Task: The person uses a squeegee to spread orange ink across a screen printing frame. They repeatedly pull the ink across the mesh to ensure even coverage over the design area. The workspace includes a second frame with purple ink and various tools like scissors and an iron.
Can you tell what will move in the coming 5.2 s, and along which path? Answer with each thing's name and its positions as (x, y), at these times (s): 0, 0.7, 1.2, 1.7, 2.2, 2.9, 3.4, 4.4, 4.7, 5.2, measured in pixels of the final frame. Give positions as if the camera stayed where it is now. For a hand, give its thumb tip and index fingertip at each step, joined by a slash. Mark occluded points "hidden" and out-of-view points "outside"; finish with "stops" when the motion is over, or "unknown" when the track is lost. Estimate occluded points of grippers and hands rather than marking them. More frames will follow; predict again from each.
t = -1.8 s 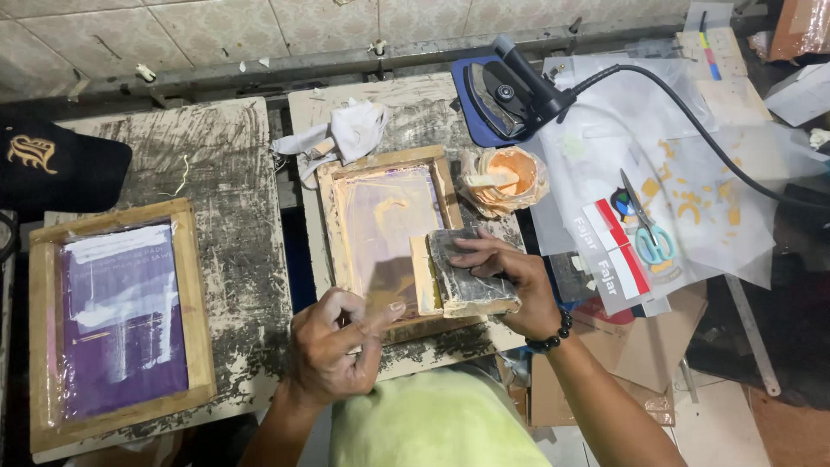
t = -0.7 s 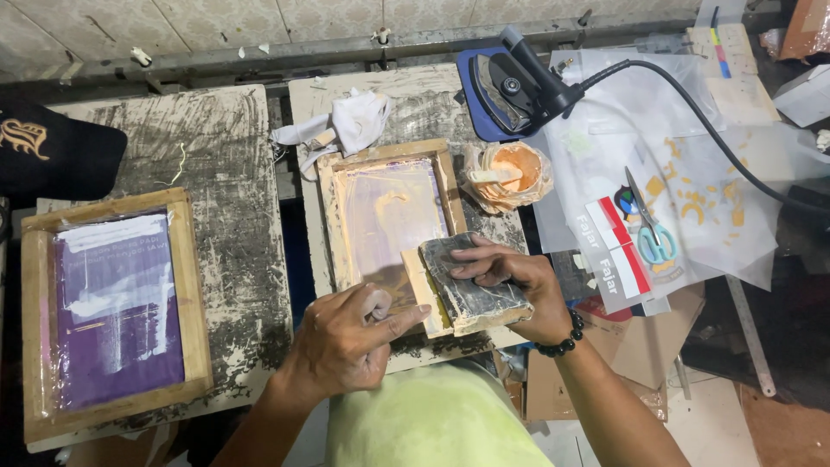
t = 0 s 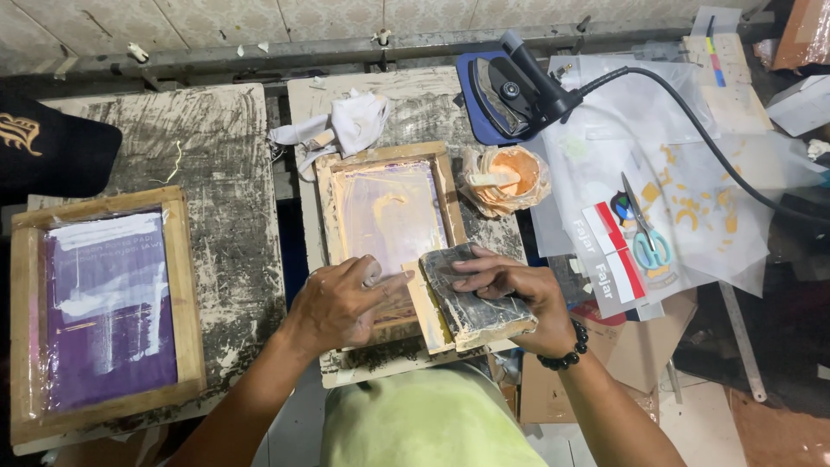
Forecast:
ink-stained squeegee: (468, 297) (505, 273) (522, 279) (522, 281) (534, 296) (456, 270) (443, 206) (406, 199) (401, 222) (401, 221)
left hand: (363, 294)/(409, 278) (392, 262)/(398, 230) (406, 252)/(410, 219) (400, 260)/(405, 222) (398, 255)/(397, 256) (357, 287)/(356, 259) (356, 282)/(355, 259) stops
right hand: (460, 313)/(482, 307) (500, 295)/(521, 280) (518, 290)/(541, 285) (522, 293)/(544, 289) (529, 310)/(554, 299) (449, 255)/(472, 249) (421, 223)/(444, 210) (414, 211)/(411, 204) (404, 233)/(389, 230) (396, 226)/(379, 219)

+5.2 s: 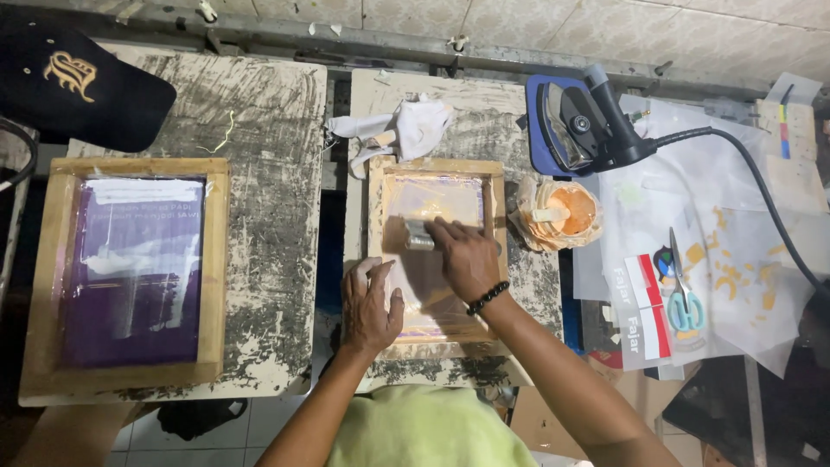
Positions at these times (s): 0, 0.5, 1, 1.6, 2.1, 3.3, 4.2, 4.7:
ink-stained squeegee: (449, 237) (439, 248) (451, 235) (446, 256) (449, 245) (448, 254) (444, 231) (444, 211)
right hand: (443, 241)/(427, 230) (435, 251)/(425, 250) (445, 239)/(432, 233) (443, 260)/(427, 249) (442, 248)/(429, 238) (438, 256)/(430, 252) (436, 241)/(425, 229) (441, 214)/(433, 213)

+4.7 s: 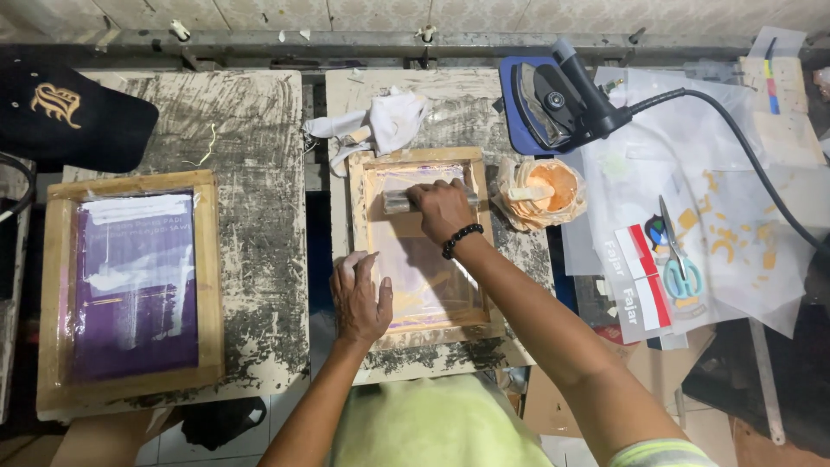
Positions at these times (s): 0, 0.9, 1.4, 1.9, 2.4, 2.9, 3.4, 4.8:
ink-stained squeegee: (428, 201) (434, 232) (432, 240) (432, 247) (432, 224) (434, 216) (437, 239) (427, 243)
left hand: (385, 277)/(377, 254) (386, 277)/(377, 254) (385, 277)/(377, 252) (385, 277)/(377, 254) (382, 278)/(375, 254) (381, 277)/(374, 254) (374, 276)/(368, 253) (362, 275)/(359, 250)
right hand: (426, 205)/(418, 205) (433, 239)/(424, 238) (424, 246)/(419, 244) (428, 251)/(420, 249) (431, 231)/(425, 232) (427, 219)/(418, 213) (436, 247)/(429, 218) (418, 255)/(407, 228)

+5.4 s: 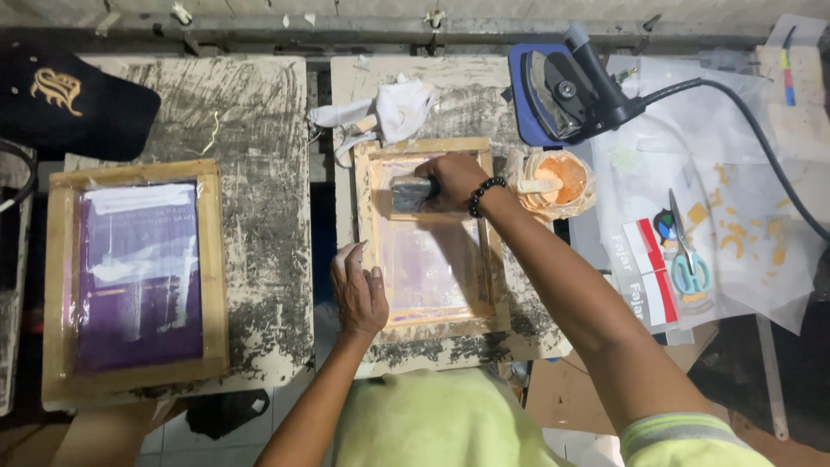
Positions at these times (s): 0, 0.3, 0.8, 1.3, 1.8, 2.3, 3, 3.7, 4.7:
ink-stained squeegee: (434, 197) (441, 178) (441, 211) (442, 223) (437, 211) (438, 178) (446, 212) (436, 207) (441, 197)
right hand: (424, 209)/(418, 186) (437, 187)/(440, 175) (432, 217)/(419, 203) (427, 225)/(421, 220) (424, 216)/(418, 212) (431, 193)/(426, 183) (433, 219)/(423, 204) (421, 212)/(415, 205) (430, 205)/(426, 203)

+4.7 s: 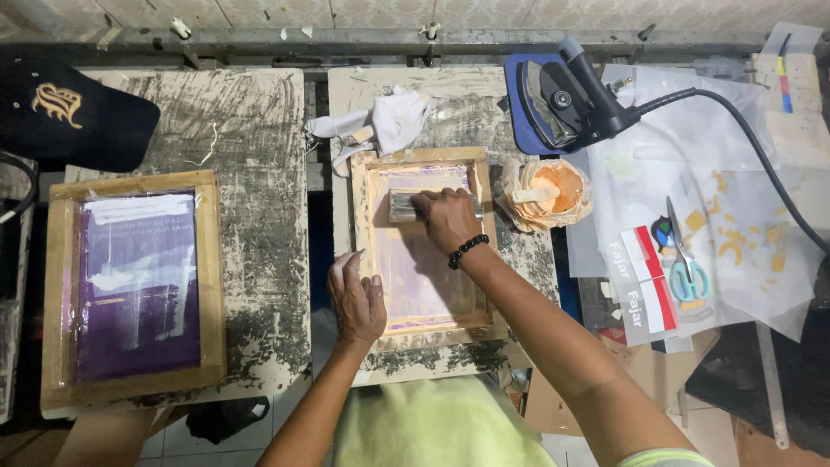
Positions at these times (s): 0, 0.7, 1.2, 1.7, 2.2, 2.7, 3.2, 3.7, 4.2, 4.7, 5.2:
ink-stained squeegee: (434, 206) (432, 248) (435, 210) (435, 214) (433, 199) (434, 247) (421, 190) (422, 238) (431, 226) (433, 196) (436, 234)
right hand: (424, 214)/(420, 212) (422, 254)/(412, 246) (426, 222)/(418, 212) (425, 220)/(418, 211) (425, 209)/(421, 204) (434, 260)/(431, 255) (417, 206)/(417, 199) (424, 249)/(425, 247) (420, 231)/(411, 221) (425, 203)/(427, 204) (436, 243)/(435, 241)

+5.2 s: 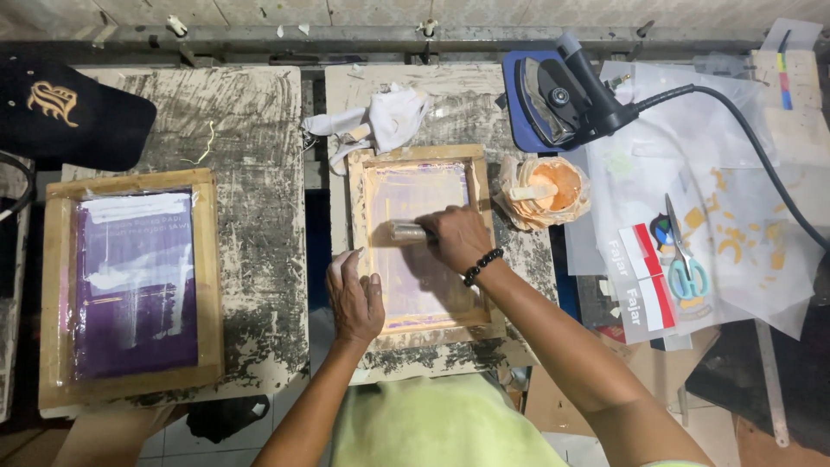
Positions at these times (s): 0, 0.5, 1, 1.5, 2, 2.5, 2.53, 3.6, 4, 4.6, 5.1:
ink-stained squeegee: (434, 232) (436, 228) (423, 226) (431, 220) (432, 196) (436, 223) (435, 217) (428, 245) (432, 246) (433, 224) (432, 209)
right hand: (435, 242)/(433, 240) (433, 239)/(430, 235) (417, 235)/(414, 232) (418, 228)/(412, 218) (421, 207)/(423, 204) (428, 237)/(430, 235) (425, 232)/(425, 228) (430, 259)/(431, 255) (425, 256)/(414, 242) (429, 238)/(426, 231) (424, 223)/(417, 211)

